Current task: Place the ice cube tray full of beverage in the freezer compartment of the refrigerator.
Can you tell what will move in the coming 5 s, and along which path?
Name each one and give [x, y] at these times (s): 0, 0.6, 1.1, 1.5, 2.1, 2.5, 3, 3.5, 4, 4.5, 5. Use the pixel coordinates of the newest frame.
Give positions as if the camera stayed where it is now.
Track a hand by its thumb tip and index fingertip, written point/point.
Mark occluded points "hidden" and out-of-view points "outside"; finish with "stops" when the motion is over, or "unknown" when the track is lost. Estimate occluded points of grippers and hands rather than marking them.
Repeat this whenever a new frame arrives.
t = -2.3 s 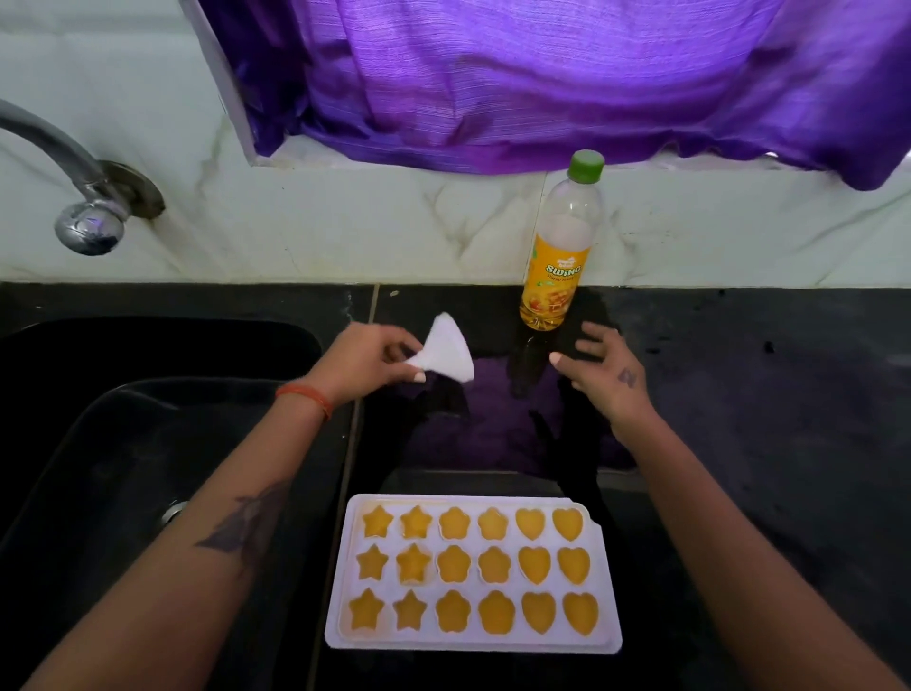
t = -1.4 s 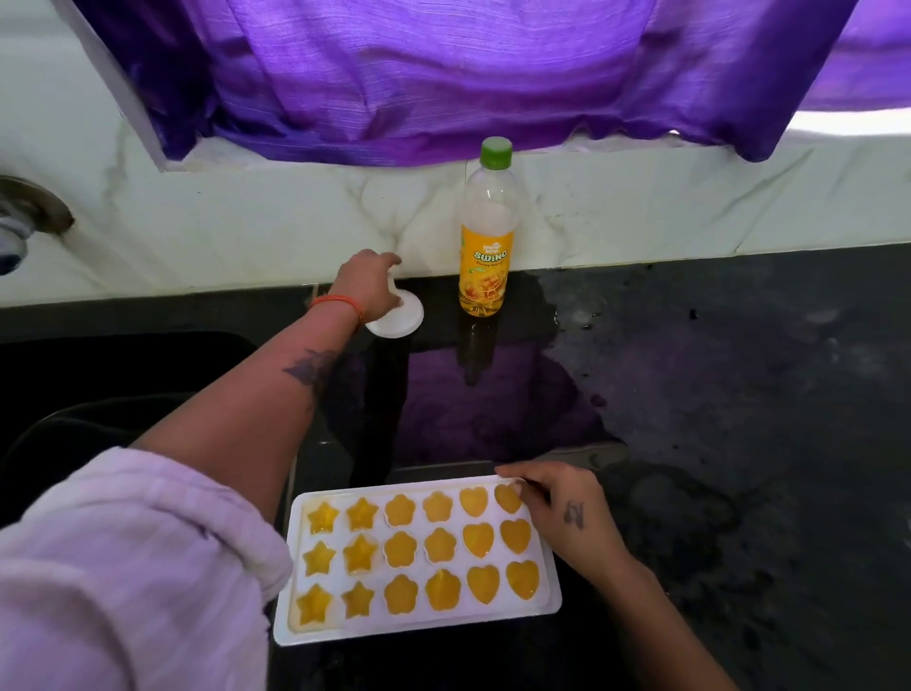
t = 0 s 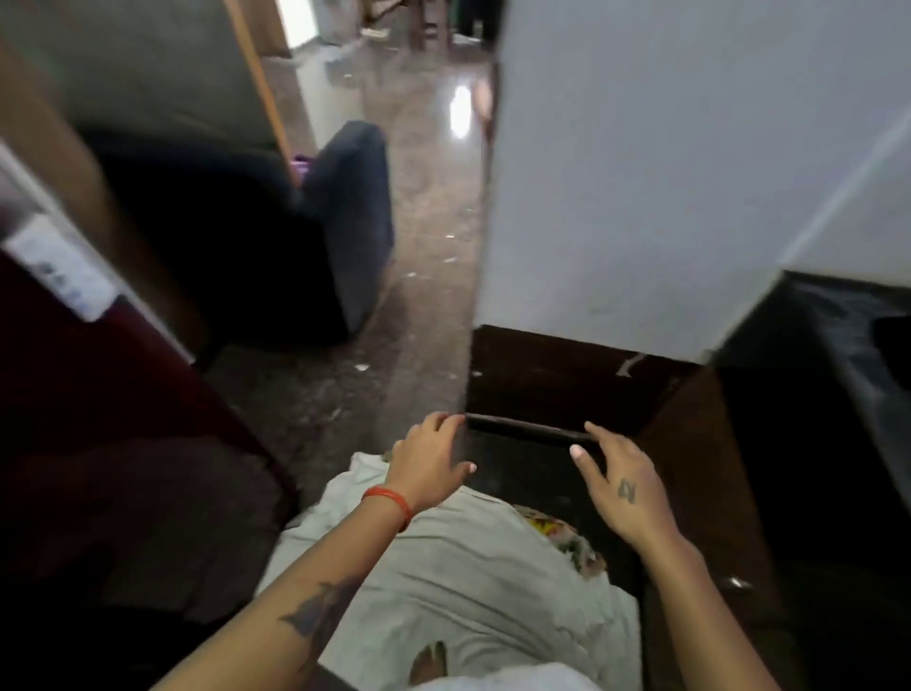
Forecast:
maroon refrigerator door: [100, 456] [100, 456] [100, 456] outside outside outside [121, 475] [234, 366] [268, 278] [261, 250] [248, 246]
left hand: [474, 458]/[462, 408] outside outside outside outside outside outside/[71, 676] [283, 522]/[240, 451] [364, 418]/[345, 353] [369, 359]/[341, 299] [371, 327]/[346, 278]
right hand: [575, 445]/[586, 421] [41, 475]/[46, 438] outside outside outside outside outside/[174, 623] [348, 494]/[389, 407] [407, 336]/[457, 287] [415, 271]/[423, 253] [406, 256]/[410, 226]

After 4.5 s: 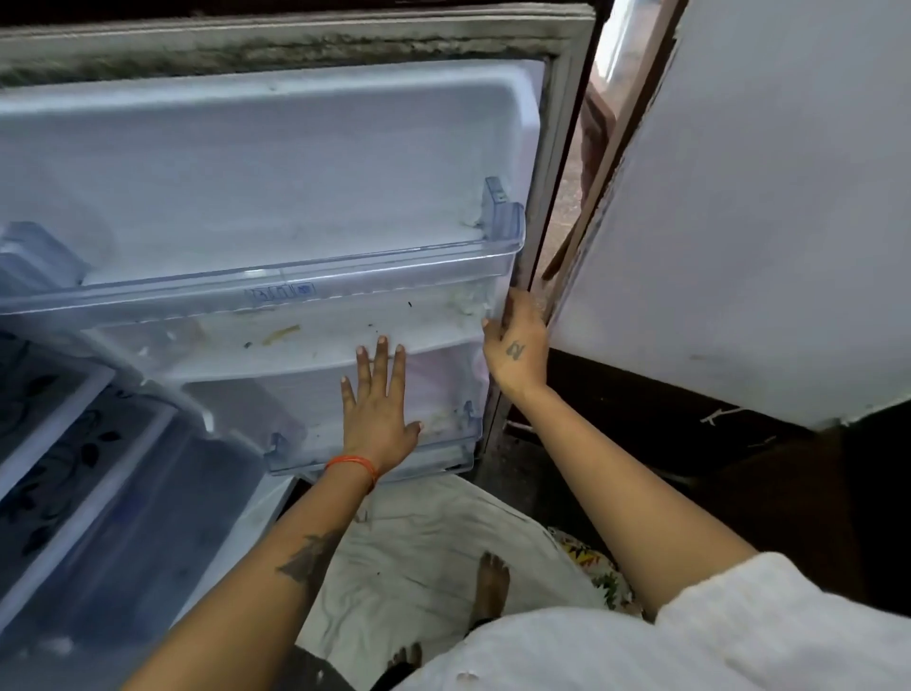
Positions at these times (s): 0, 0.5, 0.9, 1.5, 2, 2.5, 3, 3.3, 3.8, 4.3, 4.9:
white ice cube tray: hidden hidden hidden outside outside outside outside outside outside outside [205, 588]
maroon refrigerator door: [299, 256] [284, 247] [456, 465] stops
left hand: [422, 419]/[394, 344] [427, 375]/[401, 310] [479, 463]/[477, 404] outside outside outside outside outside outside outside/[512, 645] [107, 649]/[122, 608]
right hand: [492, 319]/[504, 292] [479, 291]/[488, 248] [534, 448]/[565, 414] outside unknown

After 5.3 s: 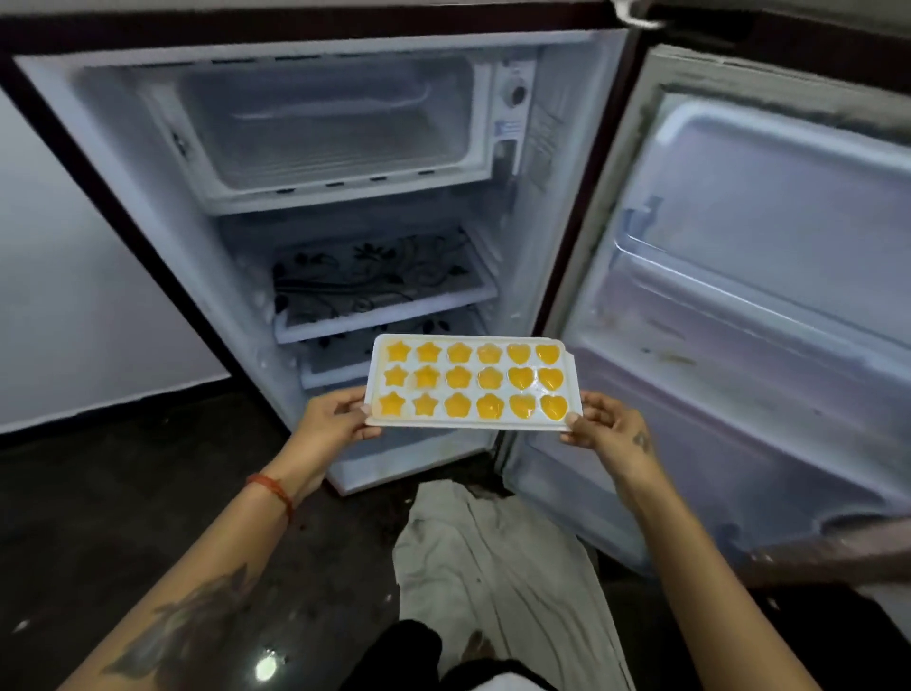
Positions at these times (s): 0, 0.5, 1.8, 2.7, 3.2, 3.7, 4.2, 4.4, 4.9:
white ice cube tray: [473, 382] [386, 242] [349, 141] [342, 145] [342, 145] [342, 145] [342, 145] [342, 145] hidden
maroon refrigerator door: [733, 321] [733, 321] [733, 321] [733, 321] [843, 365] [771, 473] [549, 420] [435, 412] [398, 307]
left hand: [371, 408]/[378, 390] [285, 288]/[284, 270] [262, 172]/[267, 165] [718, 394]/[762, 308] [736, 401]/[796, 300] [617, 611]/[624, 490] outside/[366, 620] outside/[302, 568] [201, 476]/[176, 421]
right hand: [567, 418]/[569, 399] [480, 249]/[482, 234] [428, 147]/[429, 143] outside outside [733, 624]/[767, 545] outside outside [208, 491]/[250, 424]

